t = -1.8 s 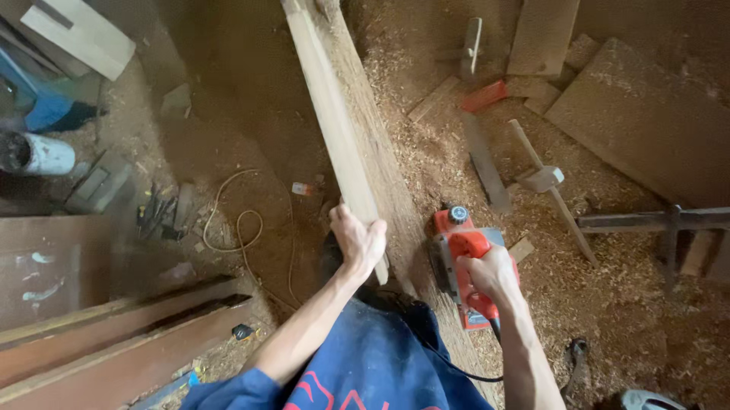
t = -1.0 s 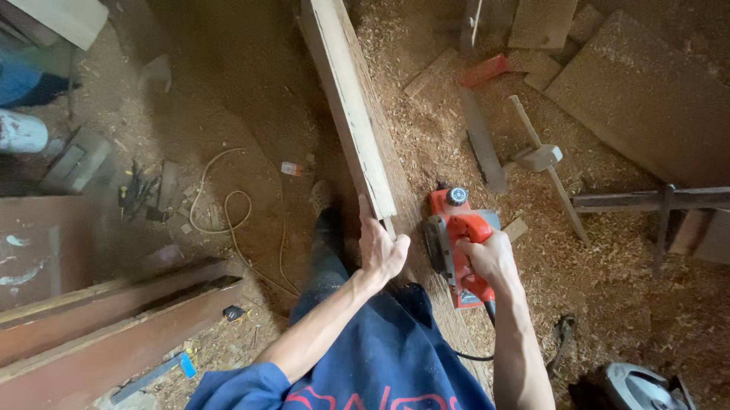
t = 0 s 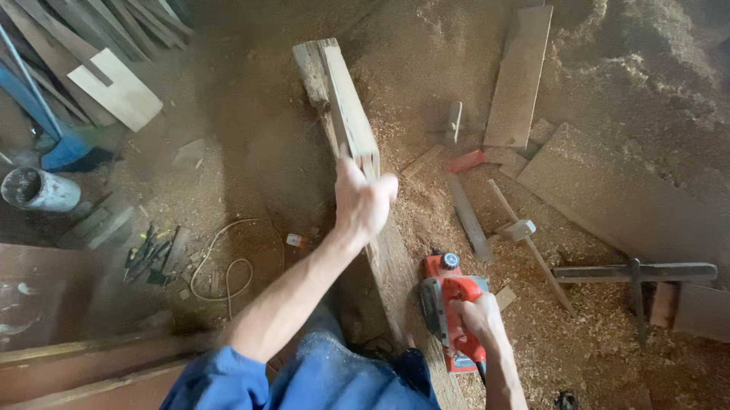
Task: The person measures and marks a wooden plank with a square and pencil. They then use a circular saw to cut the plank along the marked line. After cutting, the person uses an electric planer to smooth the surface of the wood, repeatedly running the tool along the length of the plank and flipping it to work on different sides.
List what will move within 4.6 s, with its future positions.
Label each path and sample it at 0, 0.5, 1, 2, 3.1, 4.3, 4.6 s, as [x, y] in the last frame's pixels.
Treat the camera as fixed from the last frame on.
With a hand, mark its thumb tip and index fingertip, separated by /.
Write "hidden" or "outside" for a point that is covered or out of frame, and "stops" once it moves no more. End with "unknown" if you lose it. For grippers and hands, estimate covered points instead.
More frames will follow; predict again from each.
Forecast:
red electric planer: [455, 310] [459, 310] [464, 313] [503, 295] [506, 293] [430, 280] [421, 257]
smooth wooden plank with tenons: [350, 120] [354, 113] [357, 126] [385, 187] [383, 190] [369, 178] [368, 175]
left hand: [391, 188]/[347, 141] [386, 161]/[338, 114] [365, 161]/[321, 123] [440, 275]/[396, 241] [436, 296]/[430, 275] [427, 291]/[415, 265] [427, 293]/[412, 266]
right hand: [454, 305]/[457, 307] [459, 306]/[460, 299] [462, 311]/[465, 304] [530, 322]/[524, 323] [532, 328]/[527, 316] [446, 320]/[452, 317] [437, 294]/[445, 296]

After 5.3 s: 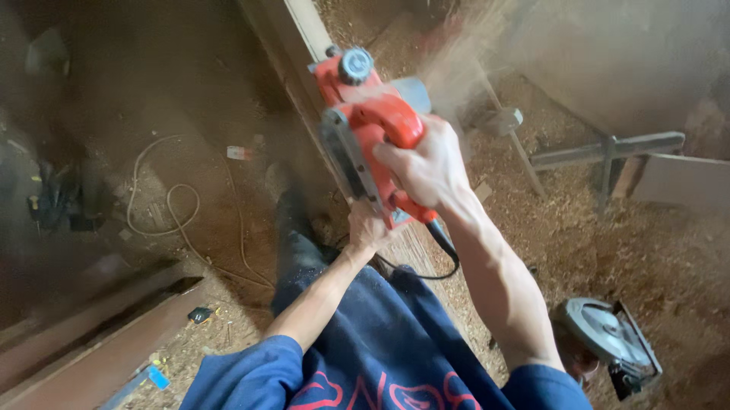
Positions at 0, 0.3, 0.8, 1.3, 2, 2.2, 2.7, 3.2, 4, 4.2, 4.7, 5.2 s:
red electric planer: [371, 134] [368, 94] [481, 181] [456, 228] [485, 215] [484, 198] [475, 149] [525, 177] stops
smooth wooden plank with tenons: [302, 63] [290, 78] [298, 83] [294, 76] [352, 75] [388, 43] outside outside stops
sawdust-covered wooden plank with tenons: [593, 63] [593, 63] [593, 63] [593, 63] [593, 63] [593, 63] [593, 63] [593, 63] outside outside outside outside
left hand: [407, 222]/[387, 187] [402, 215]/[353, 169] [403, 220]/[354, 176] [342, 174]/[322, 148] [363, 173]/[363, 133] [391, 103]/[399, 76] outside outside [492, 53]/[491, 46] [507, 48]/[509, 43] outside [316, 7]/outside
right hand: [381, 150]/[383, 138] [352, 93]/[357, 73] [466, 189]/[473, 173] [448, 220]/[451, 218] [471, 213]/[475, 208] [475, 202]/[479, 199] [489, 168]/[501, 165] [508, 53]/[523, 51] [613, 54]/[604, 55] [647, 62]/[642, 57] [536, 11]/outside [385, 16]/[384, 16]

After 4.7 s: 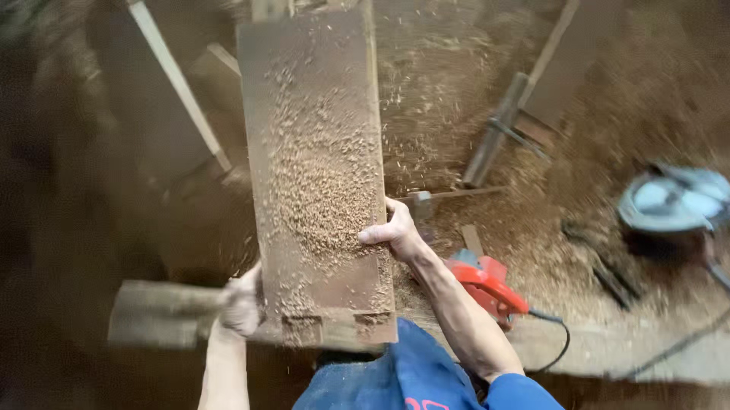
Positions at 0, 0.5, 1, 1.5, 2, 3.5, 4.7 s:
red electric planer: [485, 287] [485, 287] [367, 316] [385, 313] [388, 310] [362, 332] [170, 401]
sawdust-covered wooden plank with tenons: [317, 165] [218, 279] [198, 303] [186, 299] [187, 296] [215, 300] [202, 302]
left hand: [248, 279]/[281, 252] [233, 377]/[212, 350] [258, 349]/[218, 356] [273, 353]/[219, 366] [277, 351]/[229, 360] [299, 344]/[254, 352] [316, 349]/[280, 344]
right hand: [365, 236]/[357, 204] [287, 302]/[289, 290] [355, 308]/[355, 292] [372, 314]/[383, 287] [380, 315]/[386, 311] [353, 370]/[352, 368] outside/[137, 403]

